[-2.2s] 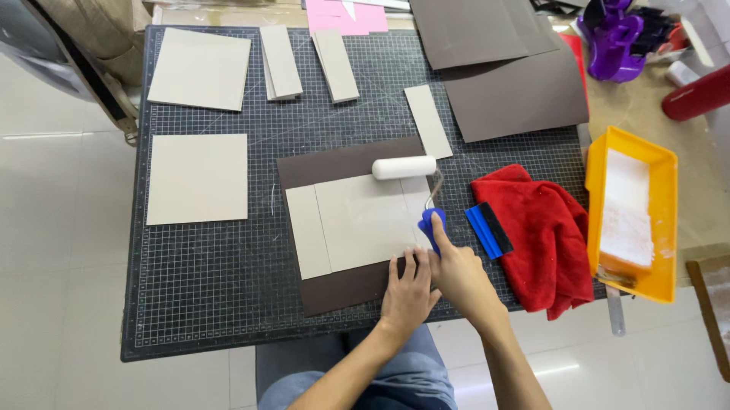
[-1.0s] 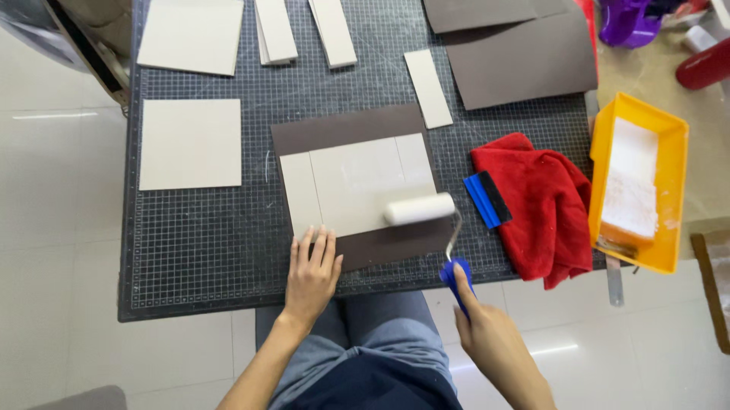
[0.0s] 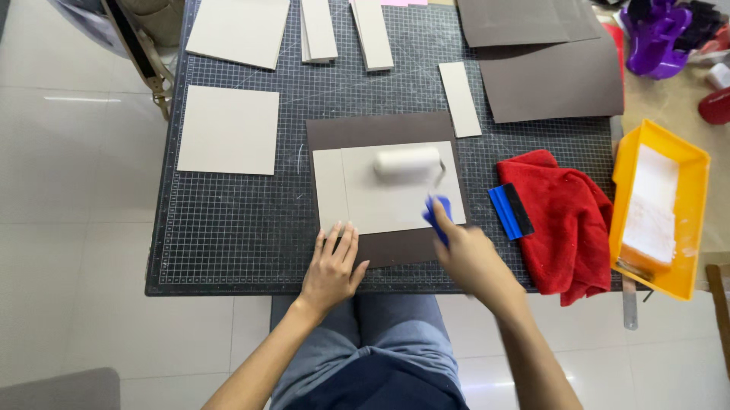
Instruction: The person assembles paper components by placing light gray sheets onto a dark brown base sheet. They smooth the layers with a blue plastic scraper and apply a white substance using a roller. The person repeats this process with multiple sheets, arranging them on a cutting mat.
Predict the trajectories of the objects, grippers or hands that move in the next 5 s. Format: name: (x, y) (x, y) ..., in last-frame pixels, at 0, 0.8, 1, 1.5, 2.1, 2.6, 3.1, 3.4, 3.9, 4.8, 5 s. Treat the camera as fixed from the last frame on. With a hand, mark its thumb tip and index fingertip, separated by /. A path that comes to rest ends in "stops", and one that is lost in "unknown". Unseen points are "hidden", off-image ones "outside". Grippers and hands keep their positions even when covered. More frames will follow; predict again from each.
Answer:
white paint roller with blue handle: (432, 194) (394, 206) (385, 198) (376, 229) (357, 197) (364, 230) (372, 265) (373, 280) (365, 247) (350, 204) (347, 191)
left hand: (365, 263)/(353, 231) (369, 276)/(353, 233) (370, 280)/(353, 232) (372, 283)/(354, 231) (374, 287)/(355, 234) (371, 280)/(356, 233) (317, 162)/(337, 148) (346, 157)/(351, 162) (343, 158)/(348, 165) (224, 171)/(246, 142) (238, 179)/(259, 152)
right hand: (444, 252)/(441, 215) (401, 262)/(395, 210) (392, 258)/(388, 210) (375, 271)/(373, 220) (363, 264)/(367, 213) (364, 272)/(364, 220) (375, 328)/(380, 278) (370, 339)/(377, 280) (369, 334)/(376, 280) (354, 266)/(357, 216) (352, 261)/(355, 212)

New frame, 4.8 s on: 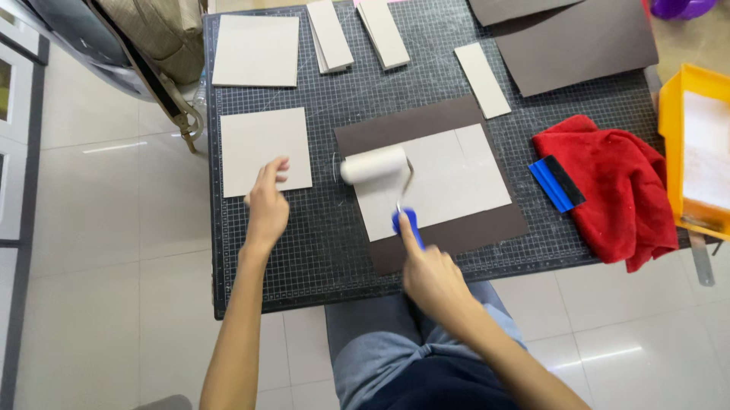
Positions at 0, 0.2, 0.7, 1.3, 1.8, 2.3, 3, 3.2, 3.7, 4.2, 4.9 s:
white paint roller with blue handle: (398, 204) (394, 191) (433, 272) (437, 173) (468, 261) (469, 179) (499, 162) (493, 171) (523, 253) (471, 180) (477, 262)
left hand: (274, 191)/(289, 161) (287, 197)/(303, 168) (382, 176)/(391, 176) (365, 184)/(377, 163) (376, 182)/(384, 181) (376, 183)/(385, 181) (373, 187)/(384, 182) (374, 184)/(383, 179) (374, 179)/(384, 176) (375, 189)/(384, 180) (374, 179)/(381, 174)
right hand: (411, 263)/(406, 214) (409, 259)/(405, 210) (452, 344)/(448, 288) (450, 228)/(449, 185) (485, 328)/(481, 277) (482, 235)/(478, 193) (515, 218)/(514, 175) (509, 227)/(508, 184) (546, 317)/(546, 272) (489, 237)/(488, 193) (505, 325)/(499, 278)

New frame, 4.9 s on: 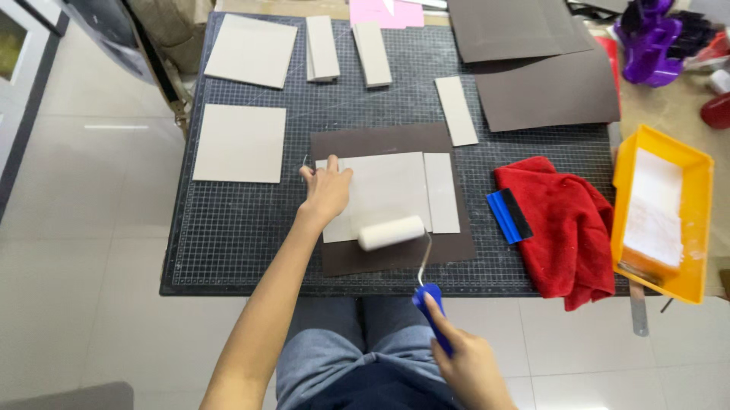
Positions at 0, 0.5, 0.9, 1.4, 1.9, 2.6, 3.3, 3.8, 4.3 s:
white paint roller with blue handle: (420, 278) (676, 282) (663, 275) stops
narrow light gray cardboard strip: (441, 192) (441, 192) (441, 192) (431, 193) (432, 190) (464, 198) (460, 183) (446, 183) (445, 182)
left hand: (336, 186)/(345, 183) (335, 188)/(347, 172) (404, 223)/(413, 218) (413, 225)/(418, 215) (412, 225)/(418, 212) (447, 263)/(458, 239) (397, 204)/(407, 153) (409, 209)/(419, 166) (409, 210)/(422, 171)
right hand: (434, 341)/(434, 295) (657, 302)/(702, 286) (468, 205)/(470, 192) (450, 194)/(448, 195) (449, 194)/(447, 196) (479, 203)/(466, 205) (467, 236)/(481, 214) (439, 227)/(458, 208) (435, 228)/(453, 208)

